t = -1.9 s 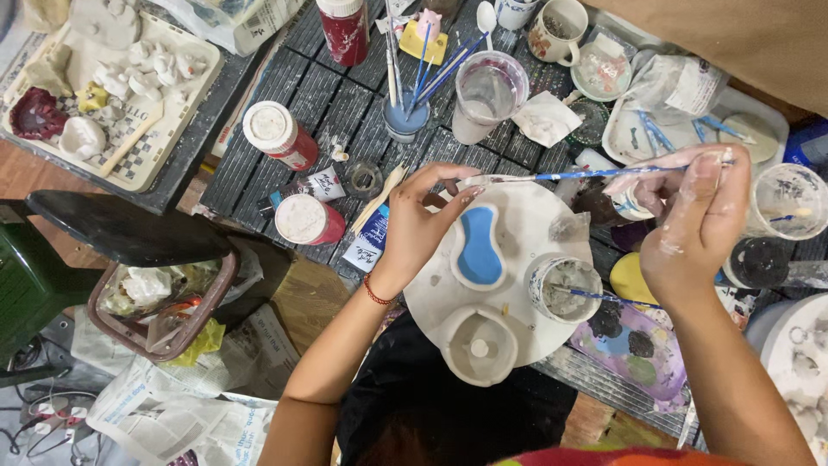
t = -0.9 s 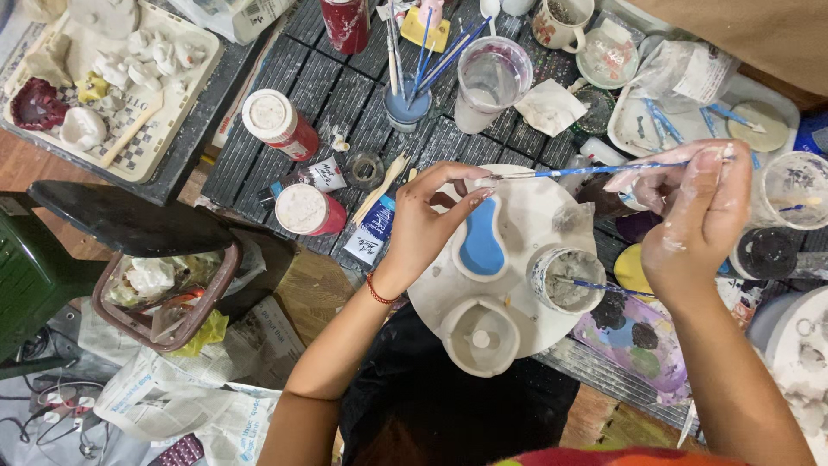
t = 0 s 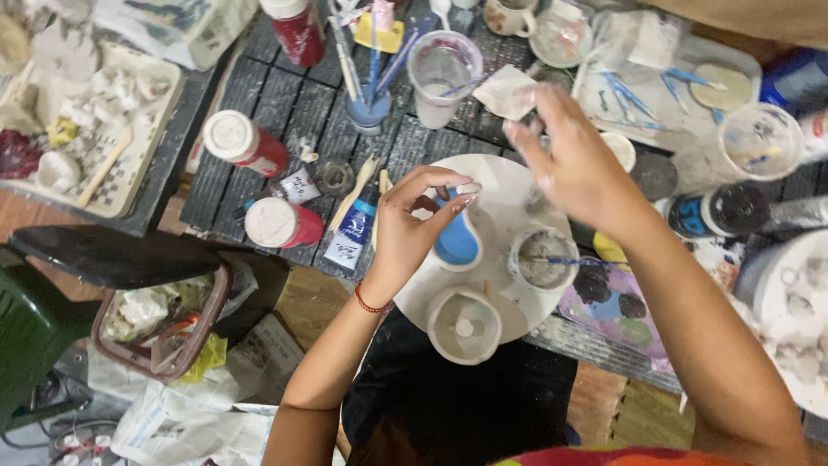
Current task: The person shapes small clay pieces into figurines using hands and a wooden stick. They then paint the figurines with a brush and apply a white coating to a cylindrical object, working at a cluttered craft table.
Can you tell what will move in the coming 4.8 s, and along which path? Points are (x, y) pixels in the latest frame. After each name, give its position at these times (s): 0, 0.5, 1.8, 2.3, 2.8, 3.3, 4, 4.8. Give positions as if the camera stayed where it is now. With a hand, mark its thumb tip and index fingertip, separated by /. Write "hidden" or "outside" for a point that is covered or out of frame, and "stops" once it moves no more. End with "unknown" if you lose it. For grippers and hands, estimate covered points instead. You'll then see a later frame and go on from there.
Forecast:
small grey clay piece: (468, 189) (562, 310) (588, 371) (596, 365) (600, 363) (599, 362) (638, 378) (615, 375)
thin yellow wooden stick: hidden hidden (786, 383) (786, 383) (786, 383) (786, 383) (792, 384) (761, 454)
left hand: (467, 202)/(469, 181) (556, 322)/(558, 300) (582, 378)/(589, 362) (588, 369)/(598, 356) (591, 370)/(602, 356) (591, 367)/(601, 356) (629, 383)/(637, 369) (610, 382)/(615, 369)
right hand: (507, 126)/(516, 103) (649, 348)/(662, 322) (668, 410)/(668, 397) (743, 455)/(751, 459) (666, 406)/(672, 403) (687, 417)/(689, 417) (787, 435)/(801, 435) (713, 445)/(710, 446)

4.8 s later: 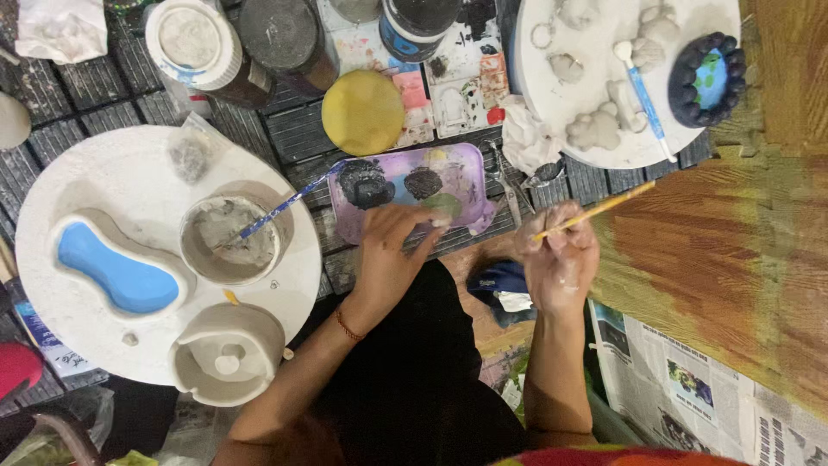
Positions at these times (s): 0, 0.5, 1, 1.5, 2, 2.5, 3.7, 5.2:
small grey clay piece: (440, 221) (452, 285) (463, 398) outside outside outside outside outside
thin yellow wooden stick: (595, 210) (553, 293) (587, 458) outside outside outside outside outside
left hand: (441, 231)/(435, 217) (453, 296)/(452, 280) (462, 412)/(465, 388) outside outside outside outside outside
right hand: (553, 228)/(553, 229) (501, 288)/(507, 281) (519, 404)/(544, 400) outside outside outside (413, 464)/outside outside

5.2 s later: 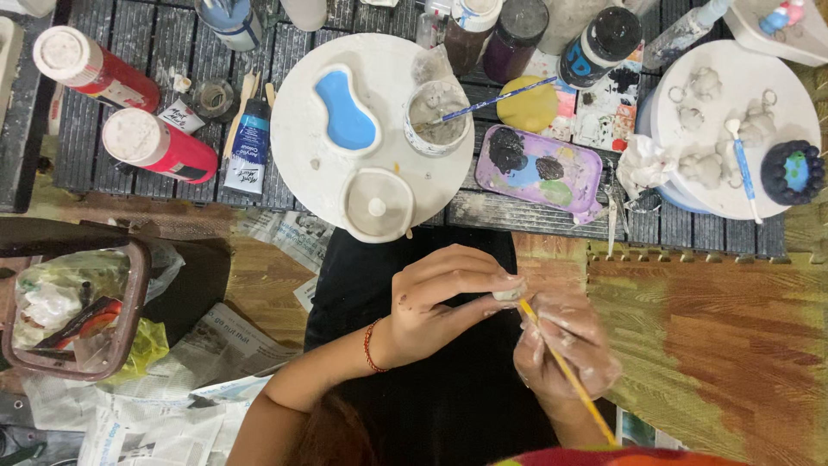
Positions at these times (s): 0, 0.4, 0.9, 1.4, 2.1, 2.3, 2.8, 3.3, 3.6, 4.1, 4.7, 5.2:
small grey clay piece: (507, 294) (509, 292) (497, 299) (387, 249) (369, 239) (375, 242) (392, 249) (434, 273) (440, 284) (475, 280) (480, 277) (474, 261)
thin yellow wooden stick: (568, 371) (607, 356) (615, 320) (467, 170) (378, 172) stops
tiny metal wire pin: hidden hidden hidden hidden (424, 172) (422, 177) (446, 216) (482, 280) (494, 281) (531, 278) (518, 274) (512, 261)
left hand: (511, 309)/(512, 279) (509, 309)/(510, 280) (493, 316)/(504, 287) (391, 257)/(386, 239) (377, 251)/(373, 232) (380, 253)/(376, 234) (397, 258)/(395, 239) (439, 289)/(439, 263) (448, 306)/(448, 272) (478, 303)/(480, 266) (487, 301)/(486, 266) (481, 281)/(478, 247)
right hand: (528, 326)/(549, 328) (562, 320)/(583, 319) (573, 293)/(579, 300) (466, 207)/(472, 205) (423, 173)/(431, 166) (421, 180)/(430, 175) (456, 227)/(460, 224) (488, 273)/(496, 268) (506, 279)/(508, 268) (561, 276)/(552, 267) (541, 278)/(539, 262) (532, 268)/(535, 255)

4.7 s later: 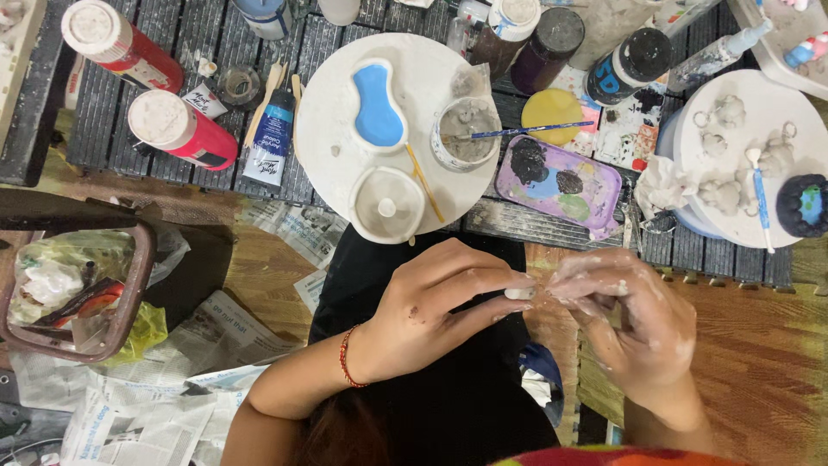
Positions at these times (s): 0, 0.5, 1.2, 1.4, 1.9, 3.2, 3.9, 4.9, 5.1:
small grey clay piece: (520, 293) (512, 275) (492, 224) (487, 211) (476, 182) stops
tiny metal wire pin: (547, 290) (542, 276) (542, 241) (538, 242) (533, 264) (538, 300) (540, 303) (530, 302) (532, 305)
left hand: (518, 315)/(524, 281) (511, 295)/(515, 261) (443, 195)/(446, 193) (451, 191)/(455, 182) (526, 279)/(539, 244) (530, 303)/(527, 291) (528, 312)/(531, 293) (520, 306)/(519, 296) (522, 310)/(521, 295)
right hand: (569, 297)/(571, 281) (560, 285)/(567, 273) (547, 242)/(550, 235) (546, 244)/(545, 236) (543, 267)/(549, 261) (552, 305)/(551, 301) (549, 306)/(555, 301) (526, 304)/(544, 300) (529, 301)/(546, 300)

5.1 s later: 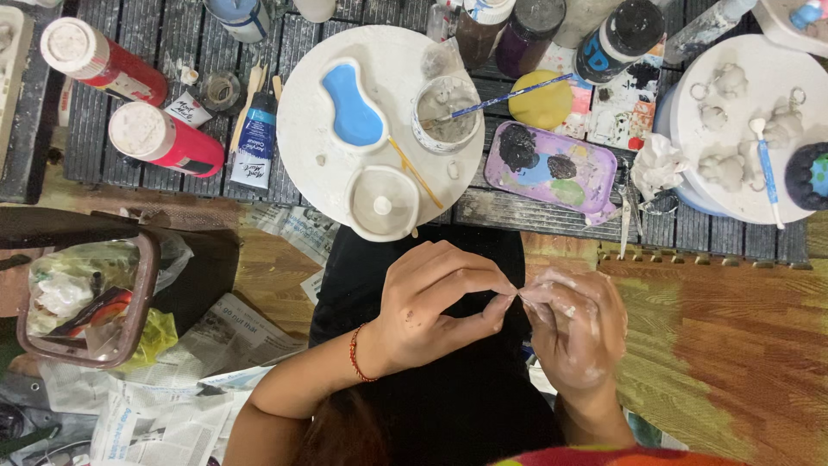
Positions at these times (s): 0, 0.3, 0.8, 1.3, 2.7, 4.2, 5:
tiny metal wire pin: (519, 293) (520, 290) (520, 298) (524, 312) (531, 302) (549, 303) (542, 303)
left hand: (508, 299)/(503, 283) (503, 299)/(505, 281) (508, 309)/(506, 290) (519, 314)/(513, 302) (523, 304)/(517, 291) (534, 318)/(541, 286) (529, 311)/(527, 293)
right hand: (520, 288)/(534, 286) (525, 285)/(534, 288) (522, 299)/(540, 298) (528, 305)/(538, 311) (547, 297)/(552, 305) (560, 302)/(574, 292) (553, 303)/(563, 297)

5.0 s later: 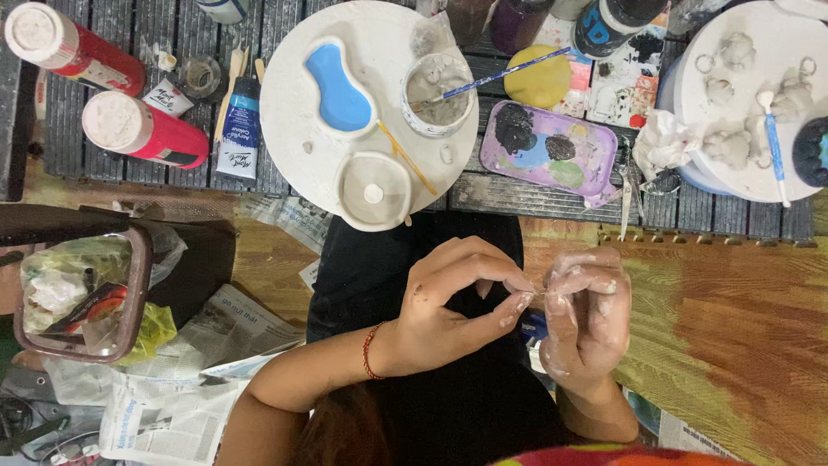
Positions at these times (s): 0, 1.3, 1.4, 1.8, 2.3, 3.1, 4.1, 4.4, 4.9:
left hand: (525, 303)/(523, 284) (519, 310)/(522, 301) (522, 308)/(524, 301) (520, 304)/(522, 285) (517, 302)/(516, 288) (515, 310)/(519, 294) (520, 307)/(521, 286) (518, 304)/(519, 288) (511, 294)/(507, 278)
right hand: (552, 291)/(562, 286) (541, 302)/(553, 287) (537, 299)/(554, 284) (540, 290)/(558, 280) (533, 291)/(553, 287) (538, 294)/(549, 293) (539, 294)/(546, 287) (538, 292)/(547, 286) (530, 292)/(547, 284)

